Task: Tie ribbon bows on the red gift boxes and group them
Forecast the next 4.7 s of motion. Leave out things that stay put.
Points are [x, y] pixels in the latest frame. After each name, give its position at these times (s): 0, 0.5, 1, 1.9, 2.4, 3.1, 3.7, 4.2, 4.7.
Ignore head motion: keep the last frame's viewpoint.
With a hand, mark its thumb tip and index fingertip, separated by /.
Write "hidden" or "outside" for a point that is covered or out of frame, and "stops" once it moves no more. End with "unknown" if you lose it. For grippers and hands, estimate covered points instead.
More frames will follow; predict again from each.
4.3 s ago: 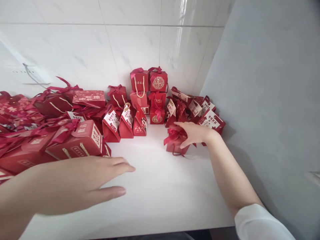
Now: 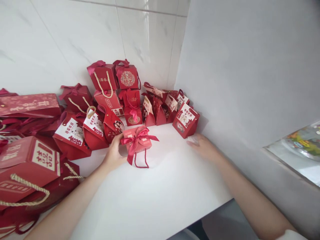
red gift box with ribbon bow and red cord handles: [137, 141] [137, 141] [137, 141] [136, 144] [132, 137] [135, 143] [132, 149] [140, 135] [138, 136]
right hand: [187, 139]/[193, 128] [178, 134]/[179, 124] [180, 132]/[182, 123] [143, 144]/[142, 124] [143, 142]/[144, 127] [143, 158]/[144, 130] [140, 160]/[142, 130] [150, 136]/[145, 129] [148, 136]/[143, 129]

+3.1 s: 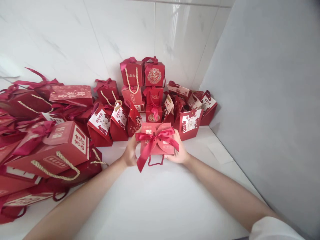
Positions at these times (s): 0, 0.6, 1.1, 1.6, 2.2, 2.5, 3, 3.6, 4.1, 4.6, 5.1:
red gift box with ribbon bow and red cord handles: [156, 139] [152, 145] [160, 132] [158, 132] [155, 134] [154, 134] [155, 132] [155, 134] stops
right hand: [162, 157]/[167, 128] [159, 158]/[165, 127] [171, 135]/[165, 127] [168, 135]/[164, 127] [165, 141]/[160, 128] [165, 144]/[160, 129] [160, 144]/[167, 123] [165, 139]/[164, 127] [165, 139]/[165, 127] [168, 133]/[168, 139] [168, 136]/[166, 137]

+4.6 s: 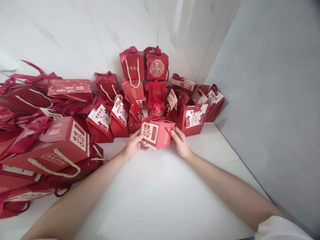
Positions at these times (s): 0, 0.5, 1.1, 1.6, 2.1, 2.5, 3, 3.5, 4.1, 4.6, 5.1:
red gift box with ribbon bow and red cord handles: [157, 133] [156, 132] [156, 135] [154, 134] [155, 134] [158, 133] [155, 138] [159, 140] [160, 152] [163, 145] [164, 115]
left hand: [144, 136]/[148, 129] [148, 142]/[147, 126] [139, 134]/[159, 147] [136, 130]/[159, 148] [139, 131]/[161, 147] [143, 132]/[161, 146] [148, 141]/[147, 130] [146, 135]/[148, 129] [146, 145]/[145, 145] [124, 110]/[126, 117] [109, 105]/[107, 103]
right hand: [171, 130]/[171, 136] [170, 132]/[169, 134] [169, 134]/[163, 130] [174, 128]/[165, 141] [174, 126]/[164, 139] [172, 127]/[164, 135] [172, 134]/[170, 133] unknown

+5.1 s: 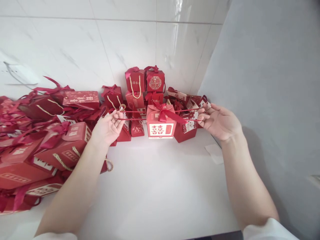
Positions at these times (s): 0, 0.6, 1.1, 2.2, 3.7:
red gift box with ribbon bow and red cord handles: [161, 121] [156, 139] [156, 173] [154, 144] [150, 152]
left hand: [116, 113]/[116, 111] [128, 114]/[141, 116] [159, 157]/[161, 146] [157, 116]/[157, 116] [153, 132]/[144, 133]
right hand: [211, 104]/[206, 106] [184, 122]/[174, 117] [161, 155]/[147, 153] [212, 127]/[204, 122] [167, 127]/[168, 116]

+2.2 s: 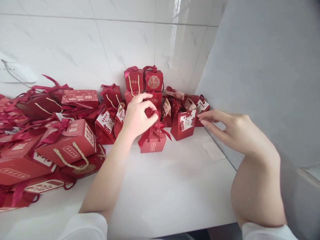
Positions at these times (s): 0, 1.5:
red gift box with ribbon bow and red cord handles: [153, 140] [149, 149]
left hand: [155, 113]/[156, 113] [152, 129]/[143, 131]
right hand: [207, 123]/[200, 119] [165, 124]/[166, 114]

